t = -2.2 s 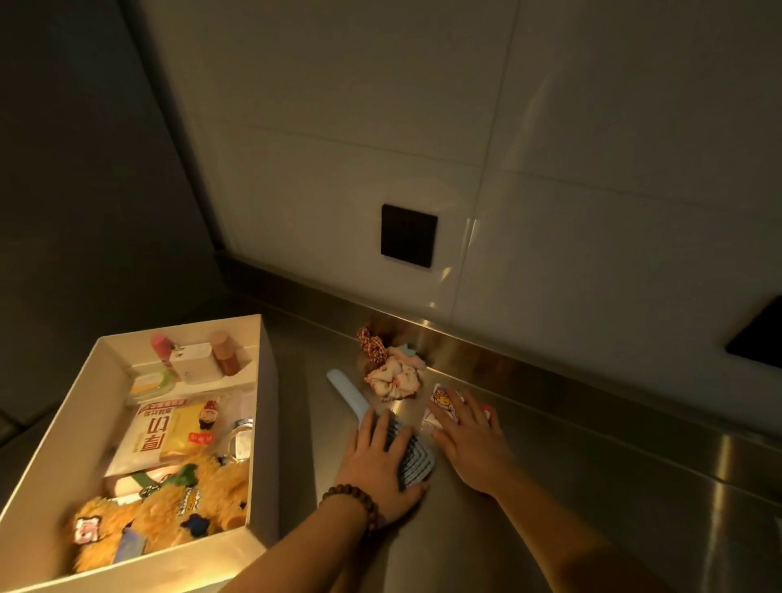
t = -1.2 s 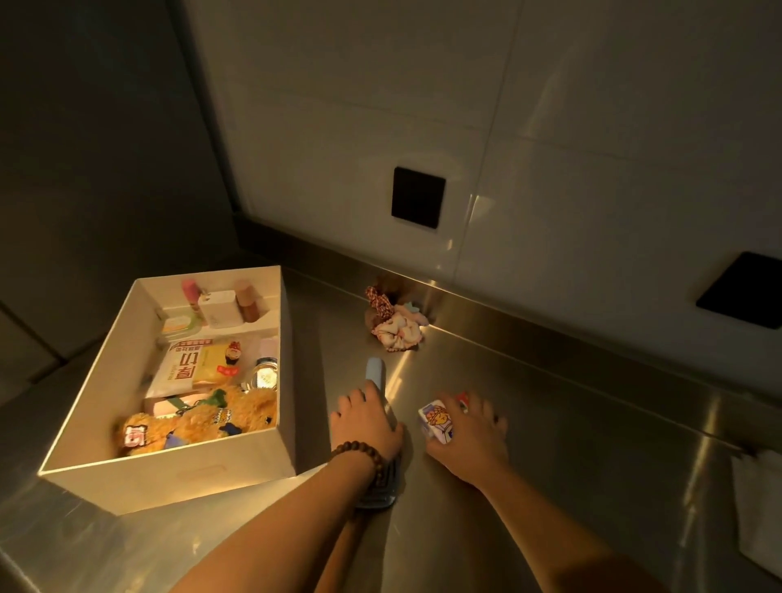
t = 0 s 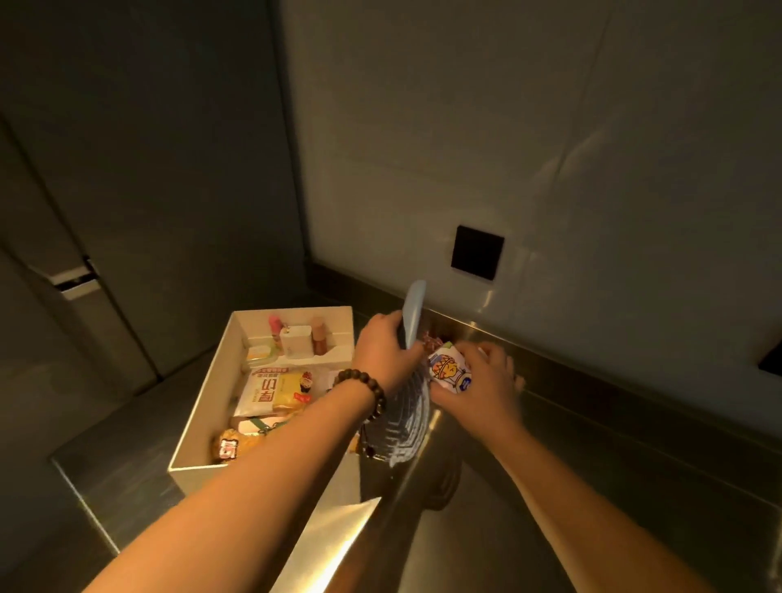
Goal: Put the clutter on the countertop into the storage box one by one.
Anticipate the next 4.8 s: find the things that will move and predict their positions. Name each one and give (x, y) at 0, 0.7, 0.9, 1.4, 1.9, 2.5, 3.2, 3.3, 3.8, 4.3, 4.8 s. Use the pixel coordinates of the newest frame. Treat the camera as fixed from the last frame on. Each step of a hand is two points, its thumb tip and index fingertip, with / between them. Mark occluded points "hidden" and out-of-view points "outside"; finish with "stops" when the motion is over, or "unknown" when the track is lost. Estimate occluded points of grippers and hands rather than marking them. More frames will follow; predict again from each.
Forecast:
light blue hairbrush: (407, 385) (271, 406) (283, 413) (304, 384) (278, 392) stops
cartoon-printed tissue pack: (448, 368) (345, 339) (350, 341) (355, 346) (330, 349) (261, 362) (164, 341) (163, 340) (224, 325) (323, 387) (332, 380)
red wipes packet: hidden hidden hidden hidden (358, 323) (297, 349) (249, 361) (251, 370) (261, 369) stops
left hand: (421, 338)/(410, 315) (299, 370)/(304, 344) (309, 386)/(313, 380) (324, 401)/(322, 360) (300, 318)/(313, 325) (259, 349)/(272, 330) (156, 325)/(159, 313) (155, 325)/(158, 314) (219, 310)/(221, 313) (257, 367)/(234, 330) (255, 371)/(220, 328)
right hand: (427, 382)/(453, 342) (323, 351)/(349, 311) (328, 350)/(353, 312) (333, 354)/(357, 319) (308, 359)/(330, 321) (275, 345)/(269, 318) (240, 362)/(230, 344) (240, 370)/(231, 356) (216, 350)/(214, 297) (312, 382)/(304, 369) (319, 403)/(316, 366)

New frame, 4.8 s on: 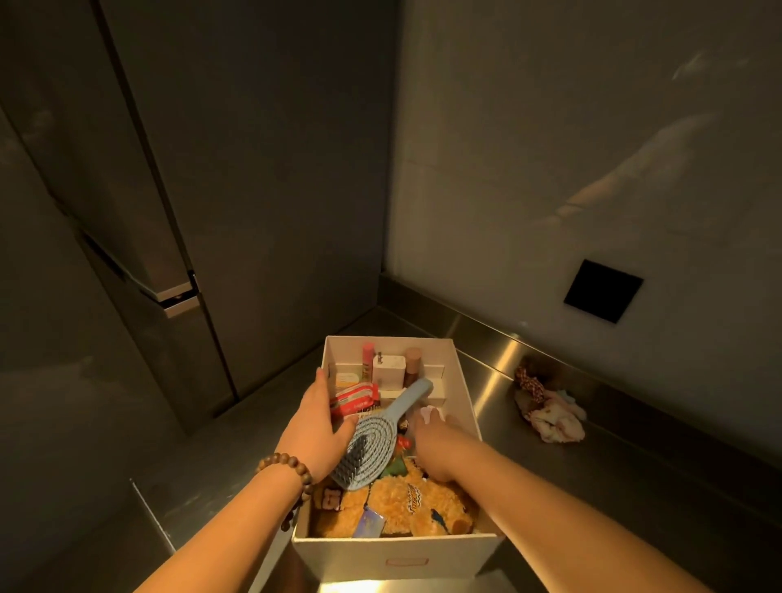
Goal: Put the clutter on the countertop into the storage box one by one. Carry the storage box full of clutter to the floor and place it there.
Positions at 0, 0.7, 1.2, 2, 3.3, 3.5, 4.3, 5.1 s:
light blue hairbrush: (379, 433) (379, 433) (379, 433) (379, 433) hidden hidden (378, 433) (372, 516)
cartoon-printed tissue pack: (429, 421) (436, 427) (436, 427) (436, 427) hidden hidden (439, 462) (462, 534)
red wipes packet: (354, 400) (354, 400) (354, 400) (354, 400) (354, 400) (354, 400) (354, 403) (342, 476)
bunch of fabric scrunchies: (551, 408) (551, 408) (557, 412) (555, 410) (421, 393) (422, 389) (432, 410) (434, 471)
white storage box: (395, 457) (395, 457) (395, 457) (395, 457) (395, 457) (395, 457) (396, 458) (411, 553)
left hand: (359, 411)/(322, 358) (445, 399)/(424, 349) (566, 409)/(538, 370) (554, 399)/(550, 380) (407, 452)/(419, 392) (411, 444)/(419, 390) (358, 433)/(332, 371) (324, 541)/(300, 473)
right hand: (420, 449)/(411, 403) (494, 461)/(495, 414) (566, 438)/(574, 398) (567, 427)/(564, 397) (420, 438)/(425, 381) (424, 437)/(427, 377) (441, 430)/(461, 376) (461, 489)/(462, 430)

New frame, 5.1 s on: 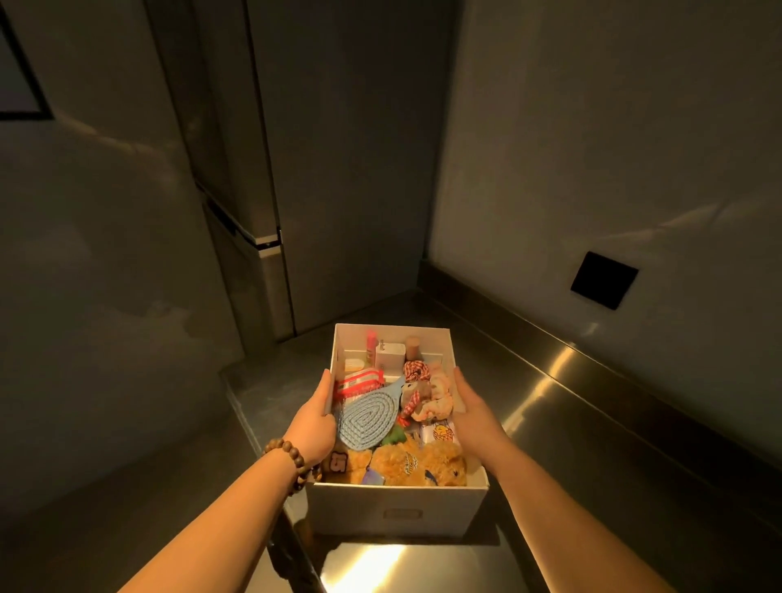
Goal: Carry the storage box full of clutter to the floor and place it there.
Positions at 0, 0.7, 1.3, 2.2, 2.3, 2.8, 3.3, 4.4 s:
light blue hairbrush: (375, 408) (367, 440) (226, 458) outside outside (67, 446) (122, 486) (126, 477)
cartoon-printed tissue pack: (439, 433) (438, 463) (296, 458) (28, 420) (44, 411) (101, 430) (146, 476) (149, 470)
red wipes packet: (359, 384) (351, 408) (206, 429) outside outside (54, 440) (112, 480) (117, 470)
bunch of fabric scrunchies: (428, 391) (422, 415) (278, 414) (17, 393) (33, 386) (93, 412) (139, 461) (143, 457)
white storage box: (396, 428) (394, 458) (246, 465) outside (1, 422) (76, 436) (128, 480) (131, 470)
left hand: (338, 406)/(329, 362) (348, 425)/(326, 385) (197, 450)/(174, 411) outside outside (38, 450)/(37, 449) (107, 491)/(95, 484) (139, 500)/(102, 486)
right hand: (443, 401)/(453, 363) (433, 430)/(444, 385) (289, 427)/(285, 384) (29, 411)/(47, 365) (46, 405)/(56, 362) (98, 418)/(102, 393) (147, 471)/(150, 446) (143, 498)/(165, 458)

